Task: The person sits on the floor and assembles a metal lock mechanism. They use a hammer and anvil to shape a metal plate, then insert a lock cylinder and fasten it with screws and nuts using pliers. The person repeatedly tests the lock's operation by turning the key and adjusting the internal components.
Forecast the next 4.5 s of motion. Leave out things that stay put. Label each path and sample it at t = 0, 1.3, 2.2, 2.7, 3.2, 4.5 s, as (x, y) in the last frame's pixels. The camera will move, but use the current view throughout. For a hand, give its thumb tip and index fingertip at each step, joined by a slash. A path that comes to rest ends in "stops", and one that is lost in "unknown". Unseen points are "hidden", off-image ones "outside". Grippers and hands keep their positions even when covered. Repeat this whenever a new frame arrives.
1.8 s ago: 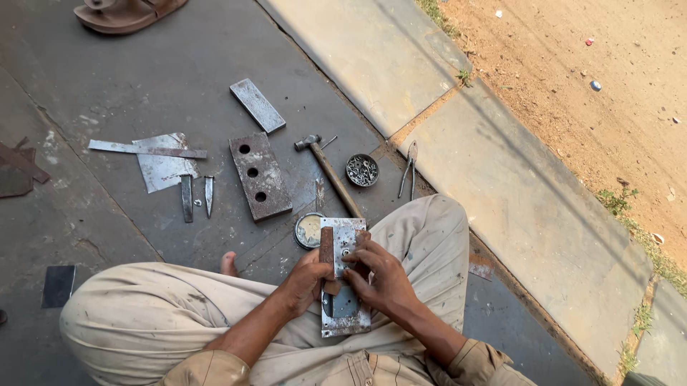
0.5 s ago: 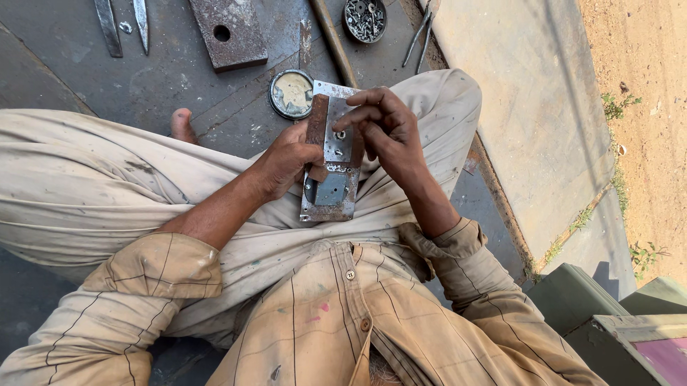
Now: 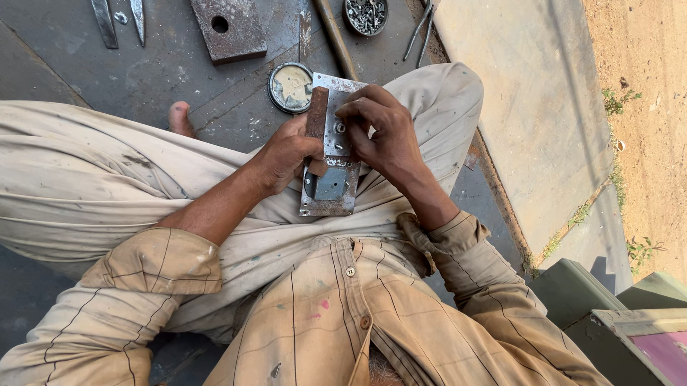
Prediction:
long metal lock base with blue-grey box: (331, 148) (333, 149) (333, 147) (334, 147) (342, 164) (338, 176)
rusty slotted plate with bent tab: (319, 125) (317, 127) (337, 128) (336, 131) (346, 146) (344, 148)
small silver perforated plate: (339, 125) (344, 126) (466, 111) (460, 123) (460, 123) hidden
left hand: (320, 151)/(333, 130) (318, 153)/(337, 126) (312, 154)/(331, 128) (310, 155)/(333, 125) (312, 171)/(339, 138) (323, 178)/(338, 138)
right hand: (347, 120)/(342, 110) (345, 160)/(353, 86) (442, 135)/(487, 105) (385, 160)/(409, 120) (353, 188)/(390, 125) (355, 186)/(388, 133)

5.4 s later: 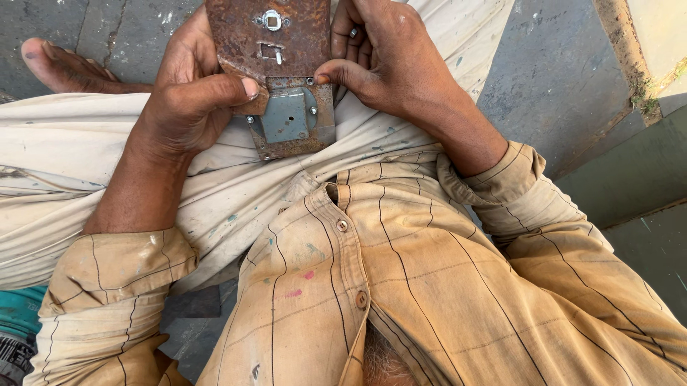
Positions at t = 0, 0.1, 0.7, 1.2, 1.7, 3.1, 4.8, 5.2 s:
long metal lock base with blue-grey box: (283, 86) (283, 87) (283, 88) (279, 89) (280, 95) (279, 103) stops
rusty slotted plate with bent tab: (272, 30) (271, 31) (271, 33) (270, 36) (271, 43) (271, 54) (277, 64) (277, 66)
left hand: (245, 87)/(255, 8) (247, 89)/(257, 13) (242, 62)/(258, 16) (253, 28)/(262, 37) (259, 35)/(261, 25) (258, 48)/(263, 39) unknown
right hand: (319, 74)/(341, 37) (321, 74)/(343, 38) (316, 78)/(340, 38) (324, 73)/(340, 34) (324, 75)/(336, 34) (324, 91)/(336, 39) (306, 82)/(324, 66) (306, 80)/(321, 62)

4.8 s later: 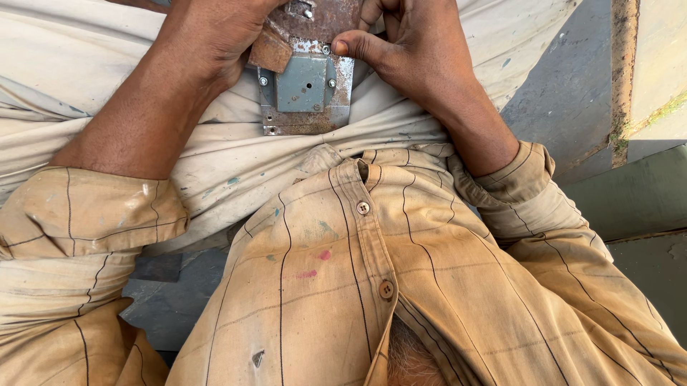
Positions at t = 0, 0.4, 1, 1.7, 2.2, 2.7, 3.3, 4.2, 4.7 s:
long metal lock base with blue-grey box: (306, 64) (306, 64) (311, 63) outside outside outside outside (317, 25) outside
rusty slotted plate with bent tab: (315, 15) (313, 17) (330, 11) outside outside outside outside outside outside
right hand: (341, 44)/(366, 31) (342, 42)/(364, 25) (349, 49)/outside (349, 36)/outside (352, 22)/(360, 11) outside outside outside outside

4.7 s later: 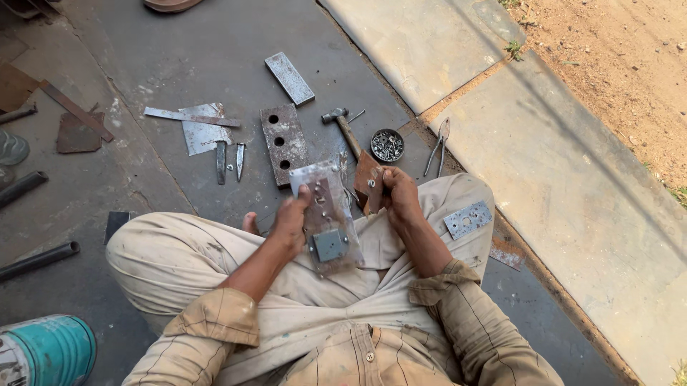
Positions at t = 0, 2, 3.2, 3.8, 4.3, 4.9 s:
long metal lock base with blue-grey box: (325, 218) (144, 191) stops
rusty slotted plate with bent tab: (369, 182) (276, 165) (276, 149) (281, 185) (286, 192) (281, 191)
flat steel chisel: (221, 162) hidden (253, 134) (268, 150) (250, 177) (276, 165)
left hand: (303, 181)/(316, 187) (251, 132)/(252, 128) (257, 142)/(248, 140) (272, 164)/(258, 157) (244, 143)/(247, 156) (283, 167)/(273, 159)
right hand: (386, 170)/(376, 169) (301, 167)/(289, 162) (298, 155)/(297, 147) (301, 188)/(307, 188) (309, 192)/(308, 192) (297, 193)/(297, 195)

